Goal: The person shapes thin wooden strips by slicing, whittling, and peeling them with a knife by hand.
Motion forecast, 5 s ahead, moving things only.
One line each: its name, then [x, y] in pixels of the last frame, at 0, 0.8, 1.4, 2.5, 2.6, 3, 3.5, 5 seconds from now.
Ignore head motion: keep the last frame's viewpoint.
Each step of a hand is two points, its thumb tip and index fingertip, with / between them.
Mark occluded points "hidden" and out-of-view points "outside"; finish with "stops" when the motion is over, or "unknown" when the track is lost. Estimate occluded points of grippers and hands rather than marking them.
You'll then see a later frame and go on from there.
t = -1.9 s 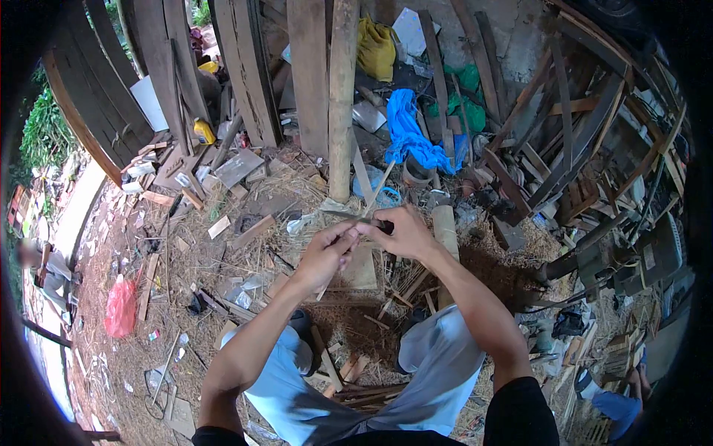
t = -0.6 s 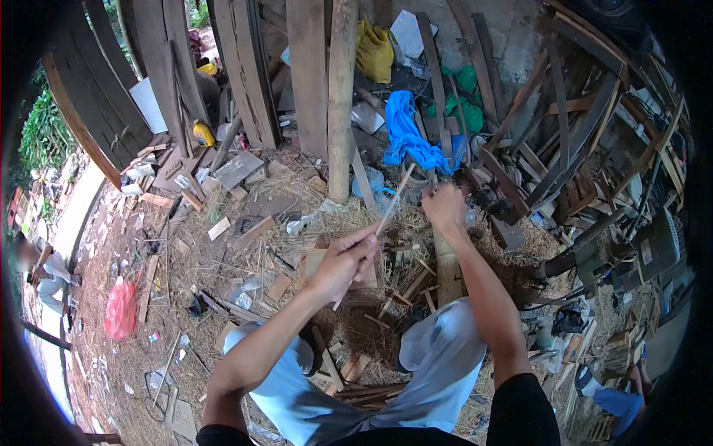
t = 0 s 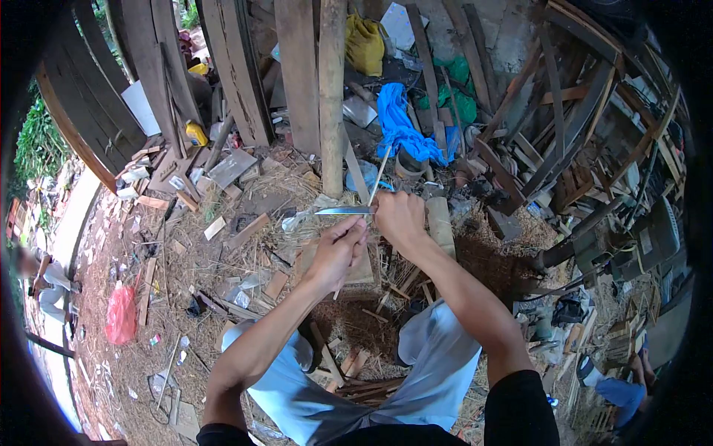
black-handled knife: [359, 210] [420, 169] [401, 167] [349, 196] [347, 198] [340, 212] [342, 211] [352, 232]
thin wooden strip: [364, 220] [377, 241] [357, 237] [341, 224] [341, 226] [342, 234] [343, 231] [343, 238]
left hand: [364, 223]/[371, 223] [379, 245]/[384, 229] [358, 233]/[354, 224] [338, 227]/[340, 224] [338, 228]/[338, 226] [336, 231]/[337, 230] [338, 232]/[340, 229] [361, 155]/[361, 141]
right hand: [383, 204]/[385, 207] [428, 182]/[433, 187] [378, 188]/[377, 197] [356, 210]/[348, 205] [358, 212]/[349, 208] [355, 225]/[347, 218] [360, 227]/[351, 214] [354, 235]/[361, 233]

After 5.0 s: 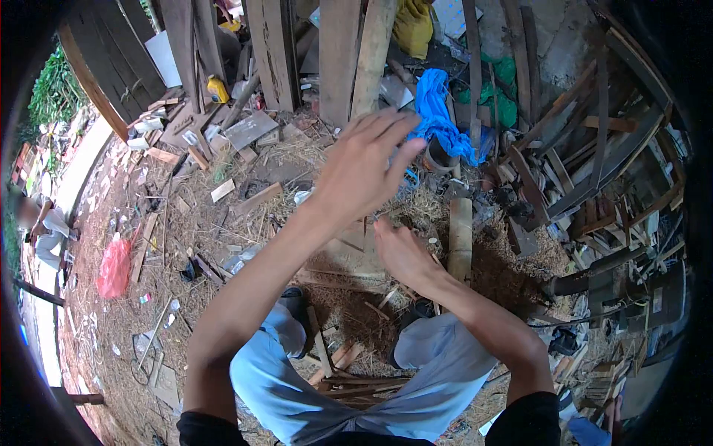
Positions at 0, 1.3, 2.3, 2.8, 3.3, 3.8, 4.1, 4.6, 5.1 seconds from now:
black-handled knife: [377, 226] [376, 235] [359, 256] [383, 243] [345, 216] [399, 224] [394, 238] [403, 162] [458, 154]
thin wooden strip: [364, 232] [367, 230] [363, 241] [316, 226] [334, 224] [341, 239] [349, 243] [361, 210] [397, 213]
left hand: [413, 145]/[412, 128] [346, 179]/[347, 174] [372, 224]/[370, 218] [287, 178]/[285, 183] [305, 180]/[305, 185] [340, 227]/[342, 224] [350, 232]/[350, 225] [366, 204]/[366, 196] [367, 252]/[373, 242]
right hand: [378, 231]/[385, 230] [381, 249]/[382, 244] [363, 264]/[367, 268] [374, 253]/[383, 252] [342, 240]/[344, 240] [387, 239]/[393, 245] [388, 256]/[398, 255] [388, 185]/[387, 190] [422, 181]/[420, 188]

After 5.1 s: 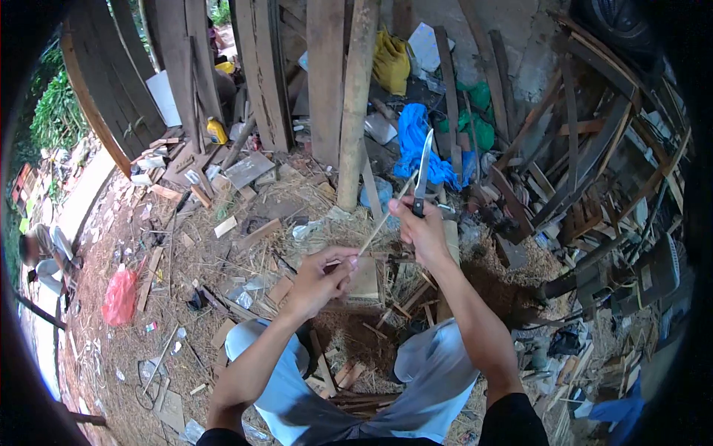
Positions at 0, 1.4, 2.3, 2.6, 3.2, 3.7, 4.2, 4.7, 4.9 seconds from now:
black-handled knife: [422, 178] [413, 183] [362, 250] [436, 197] [350, 258] [444, 202] [360, 233] [367, 245] [388, 221]
thin wooden strip: [377, 231] [374, 236] [368, 236] [383, 239] [364, 229] [371, 240] [360, 239] [376, 238] [382, 254]
left hand: [354, 263]/[359, 256] [352, 268]/[358, 269] [353, 266]/[362, 254] [360, 273]/[370, 260] [351, 265]/[357, 245] [357, 271]/[364, 250] [354, 266]/[357, 245] [360, 275]/[365, 252] [365, 285]/[370, 264]
right hand: [395, 203]/[395, 210] [383, 211]/[385, 216] [382, 244]/[383, 241] [435, 202]/[442, 208] [372, 243]/[379, 246] [444, 204]/[451, 214] [382, 232]/[386, 233] [383, 240]/[385, 237] [399, 223]/[406, 226]

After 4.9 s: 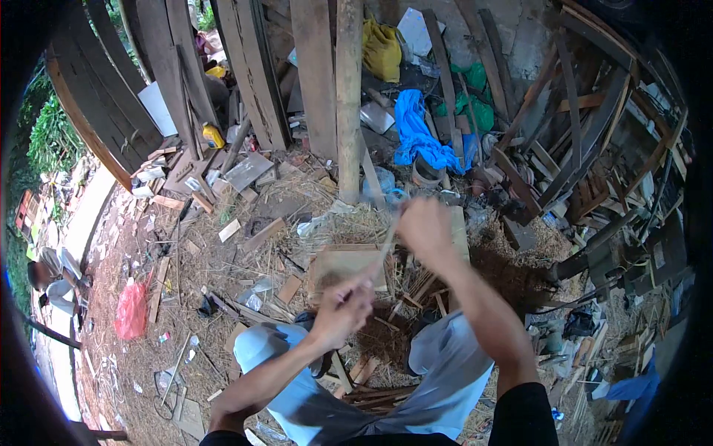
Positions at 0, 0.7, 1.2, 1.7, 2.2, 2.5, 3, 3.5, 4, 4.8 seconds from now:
black-handled knife: [390, 212] [376, 222] [429, 175] [355, 239] [424, 178] [418, 178] [393, 203] [365, 251] [390, 211] [369, 242]
thin wooden strip: [384, 248] [362, 221] [397, 247] [357, 225] [360, 269] [361, 268] [365, 264] [362, 277] stops
left hand: [369, 281]/[373, 259] [353, 259]/[356, 236] [377, 291]/[384, 270] [353, 256]/[359, 243] [349, 312]/[355, 291] [352, 305]/[354, 281] [367, 266]/[367, 245] [364, 276]/[364, 256] stops
right hand: [401, 213]/[408, 216] [387, 226]/[396, 231] [434, 187]/[439, 193] [372, 229]/[380, 231] [423, 185]/[428, 190] [394, 201]/[380, 209] [401, 222]/[403, 228] [382, 248]/[386, 244] [409, 212]/[419, 213] [388, 241]/[397, 237]

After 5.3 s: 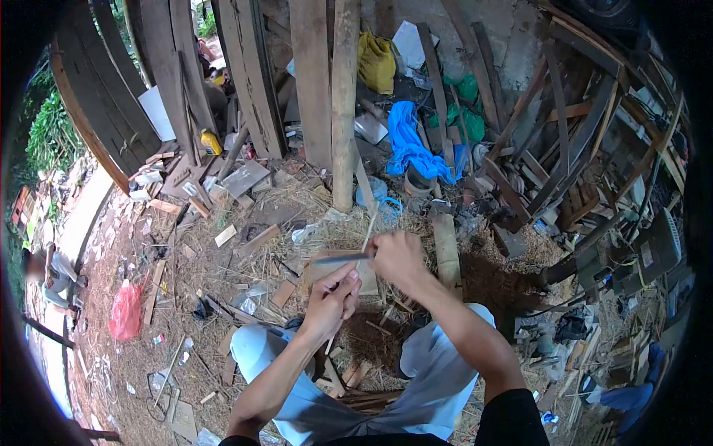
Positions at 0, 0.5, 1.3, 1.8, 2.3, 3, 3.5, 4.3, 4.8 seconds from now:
black-handled knife: [356, 256] [376, 224] [410, 194] [392, 228] [353, 254] [420, 185] [367, 239] [392, 231] [366, 237]
thin wooden strip: [353, 279] [354, 285] [353, 274] [359, 257] [354, 245] [362, 267] [340, 288] [339, 295] [341, 301]
left hand: [353, 275]/[357, 257] [355, 279]/[361, 264] [352, 271]/[362, 257] [353, 276]/[361, 262] [349, 265]/[355, 280] [356, 284]/[360, 267] [348, 272]/[350, 253] [350, 278]/[352, 259] [356, 280]/[360, 264]
right hand: [371, 250]/[376, 248] [385, 231]/[391, 230] [387, 213]/[383, 231] [386, 224]/[389, 231] [375, 243]/[378, 246] [397, 198]/[392, 208] [373, 237]/[375, 239] [400, 229]/[404, 230] [389, 236]/[390, 238]

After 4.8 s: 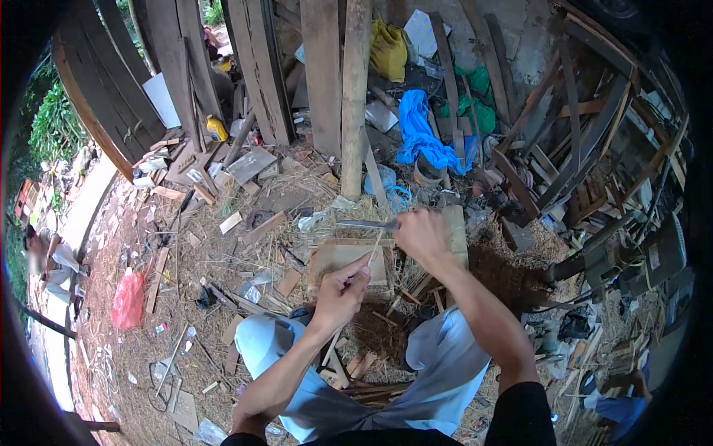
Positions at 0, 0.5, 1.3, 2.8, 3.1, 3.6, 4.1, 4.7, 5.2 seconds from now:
black-handled knife: [379, 225] [368, 236] [417, 207] [370, 232] [395, 216] [417, 183] [400, 191] [389, 214] [390, 211]
thin wooden strip: [353, 292] [343, 284] [351, 281] [356, 282] [350, 282] [353, 282] [356, 264] [359, 241] [377, 226]
left hand: [369, 270]/[373, 254] [356, 258]/[358, 242] [365, 262]/[366, 245] [368, 267]/[369, 250] [365, 265]/[366, 250] [366, 265]/[373, 251] [354, 247]/[355, 239] [332, 255]/[333, 253] [355, 256]/[367, 246]
right hand: [403, 225]/[403, 227] [390, 235]/[392, 237] [426, 207]/[428, 210] [398, 226]/[396, 226] [412, 207]/[415, 212] [389, 214]/[384, 218] [375, 229]/[374, 223] [401, 220]/[396, 214] [410, 204]/[400, 189]

